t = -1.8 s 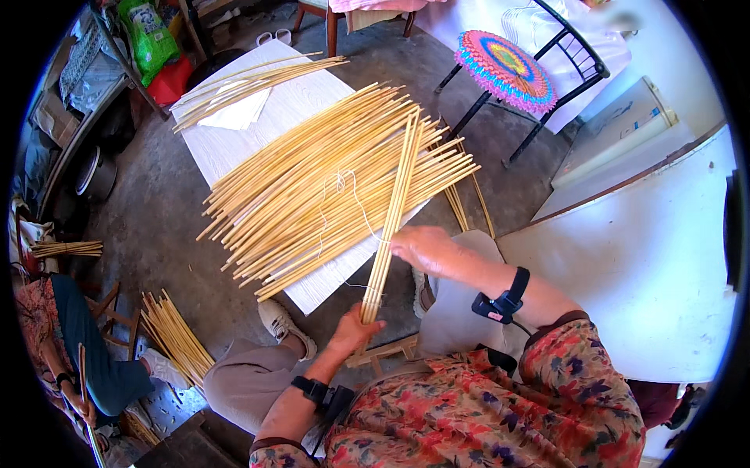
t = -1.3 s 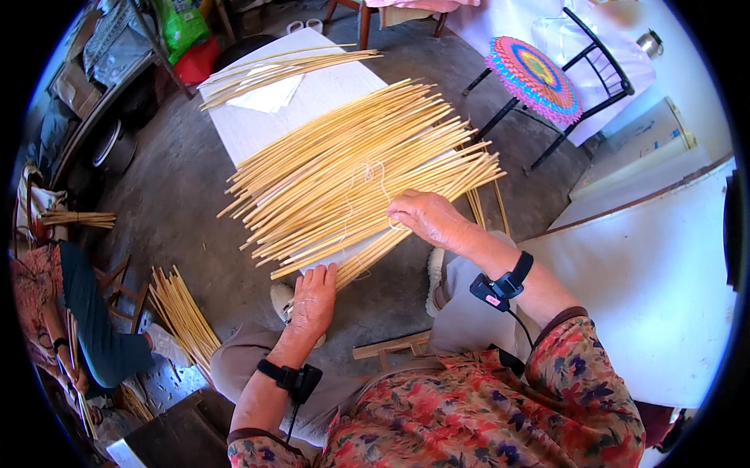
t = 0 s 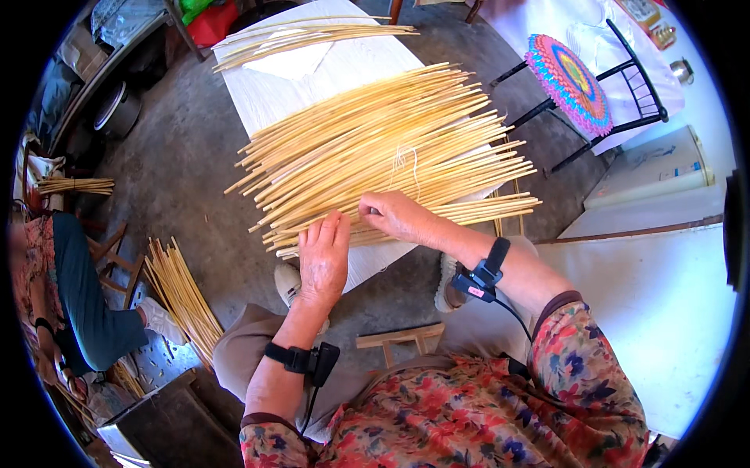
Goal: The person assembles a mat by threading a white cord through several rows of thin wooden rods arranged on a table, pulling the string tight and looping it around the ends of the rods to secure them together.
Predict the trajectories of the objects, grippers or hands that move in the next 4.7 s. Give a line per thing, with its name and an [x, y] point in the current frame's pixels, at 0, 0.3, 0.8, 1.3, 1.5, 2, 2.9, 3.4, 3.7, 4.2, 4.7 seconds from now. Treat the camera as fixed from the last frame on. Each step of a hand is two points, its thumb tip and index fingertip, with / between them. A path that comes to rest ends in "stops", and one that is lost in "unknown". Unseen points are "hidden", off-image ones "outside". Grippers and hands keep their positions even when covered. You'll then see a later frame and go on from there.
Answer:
white cord: [405, 167] [405, 169] [392, 182] [410, 139] [400, 154] [415, 152] [395, 148] [399, 149] [404, 152] [411, 146] [433, 166]
left hand: [347, 241]/[348, 227] [353, 244]/[356, 233] [355, 244]/[357, 237] [354, 248]/[355, 242] [355, 249]/[355, 243] [356, 250]/[358, 243] [356, 256]/[362, 242] [361, 260]/[363, 236] [362, 264]/[364, 238] [361, 258]/[365, 237] [363, 242]/[351, 206]
right hand: [363, 218]/[366, 212] [367, 219]/[370, 219] [389, 156]/[389, 161] [439, 80]/[434, 82] [411, 129]/[408, 125] [392, 214]/[390, 210] [386, 167]/[385, 162] [375, 168]/[378, 169] [367, 165]/[366, 170] [368, 183]/[368, 189] [477, 209]/[480, 209]

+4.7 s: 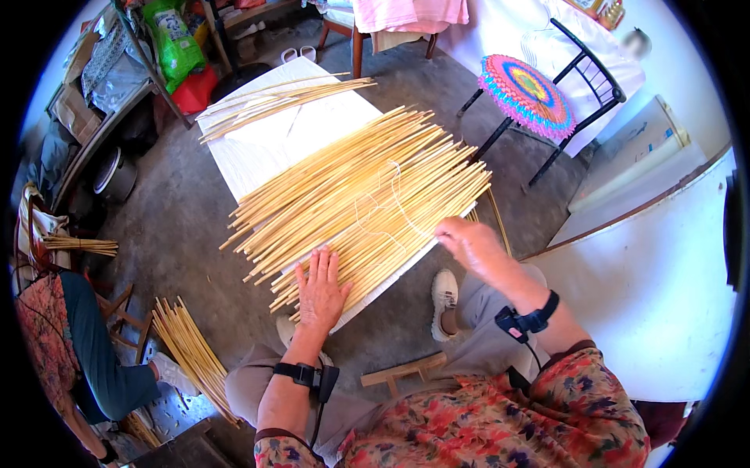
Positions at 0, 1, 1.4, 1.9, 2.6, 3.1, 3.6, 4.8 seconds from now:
white cord: [394, 207] [411, 261] [466, 288] [517, 313] [494, 280] [490, 277] [491, 277] [502, 279]
left hand: [349, 284]/[334, 253] [326, 286]/[326, 285] [331, 283]/[331, 279] [327, 276]/[327, 273] [327, 289]/[329, 284] [334, 297]/[335, 291] [329, 296]/[331, 292] [329, 296]/[335, 279]
right hand: [440, 238]/[444, 237] [498, 257]/[492, 256] unknown

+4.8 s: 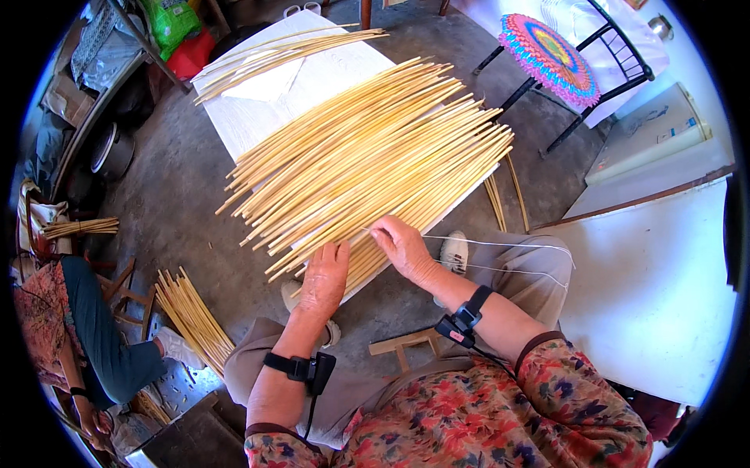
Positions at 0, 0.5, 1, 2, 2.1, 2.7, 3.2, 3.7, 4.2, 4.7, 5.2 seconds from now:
right hand: [375, 235]/[377, 231] [380, 255]/[381, 252] [379, 264]/[384, 259] [384, 262]/[381, 253] [384, 259]/[384, 254] [378, 247]/[376, 249] [377, 262]/[372, 250] stops

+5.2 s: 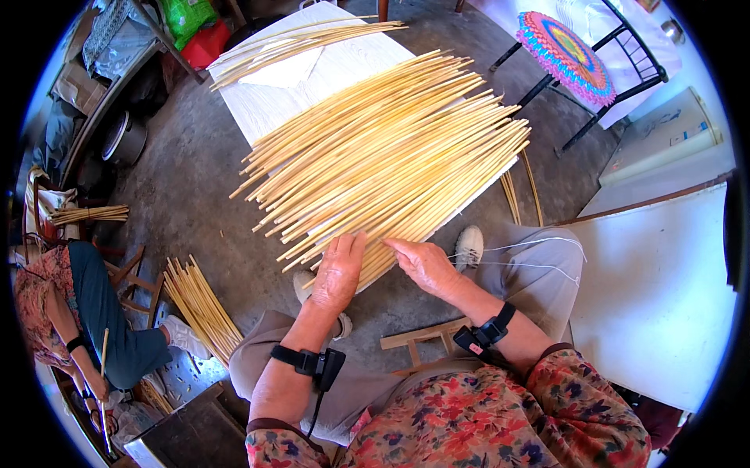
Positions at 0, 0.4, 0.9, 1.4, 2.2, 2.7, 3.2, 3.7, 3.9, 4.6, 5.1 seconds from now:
right hand: [397, 256]/[388, 242] [398, 258]/[386, 241] [398, 255]/[386, 240] [394, 253]/[386, 240] [388, 247]/[384, 239] [384, 241]/[382, 240] [391, 242]/[387, 247] [388, 239]/[384, 247] [386, 239]/[384, 249] [381, 222]/[386, 240] [381, 219]/[377, 228]

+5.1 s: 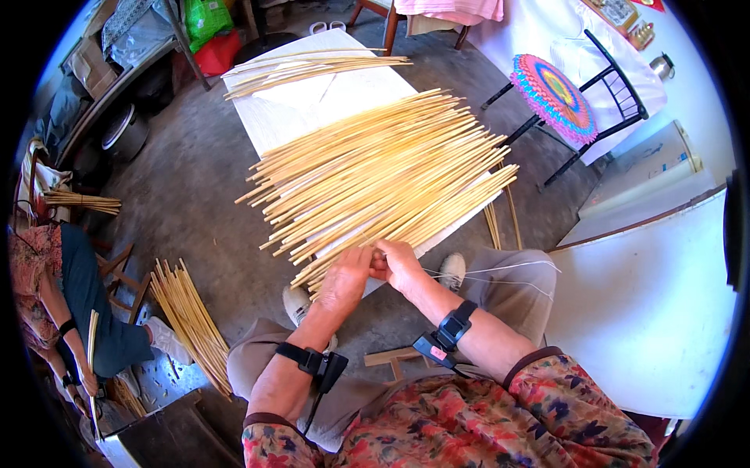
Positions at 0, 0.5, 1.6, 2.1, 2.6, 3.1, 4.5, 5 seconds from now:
white cord: [502, 269] [479, 271] [395, 192] [387, 208] [369, 215] [400, 168] [382, 169] [396, 181]
right hand: [375, 240]/[371, 248] [376, 240]/[382, 239] [411, 78]/[409, 83] [386, 244]/[381, 239] [373, 216]/[373, 213] [379, 208]/[373, 206] [384, 121]/[378, 111] [377, 247]/[374, 242]

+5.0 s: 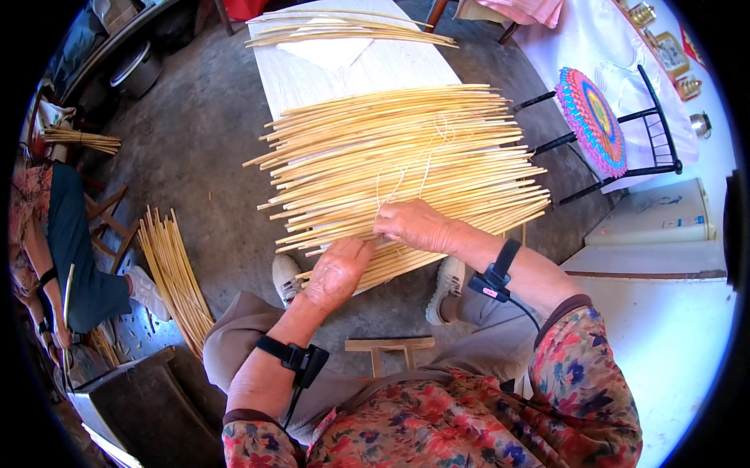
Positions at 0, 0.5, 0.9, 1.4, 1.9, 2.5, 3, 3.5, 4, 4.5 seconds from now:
strip of threaded wooden rods: [423, 243] [422, 245] [423, 244] [426, 243] [426, 242] [437, 234] stops
white cord: [422, 171] [395, 173] [397, 168] [402, 165] [401, 162] [456, 215] [560, 253] [543, 272] [522, 294] [522, 294]
left hand: [363, 261]/[372, 247] [361, 260]/[371, 247] [361, 259]/[369, 243] [364, 267]/[373, 239] [365, 267]/[374, 241] [350, 240]/[352, 233] [351, 237]/[352, 234] [347, 236]/[349, 231] [345, 243]/[347, 239] [343, 246]/[347, 241]
right hand: [387, 237]/[385, 232] [392, 161]/[396, 164] [383, 163]/[383, 170] [379, 158]/[376, 165] [385, 153]/[383, 161] [473, 299]/[478, 295] unknown

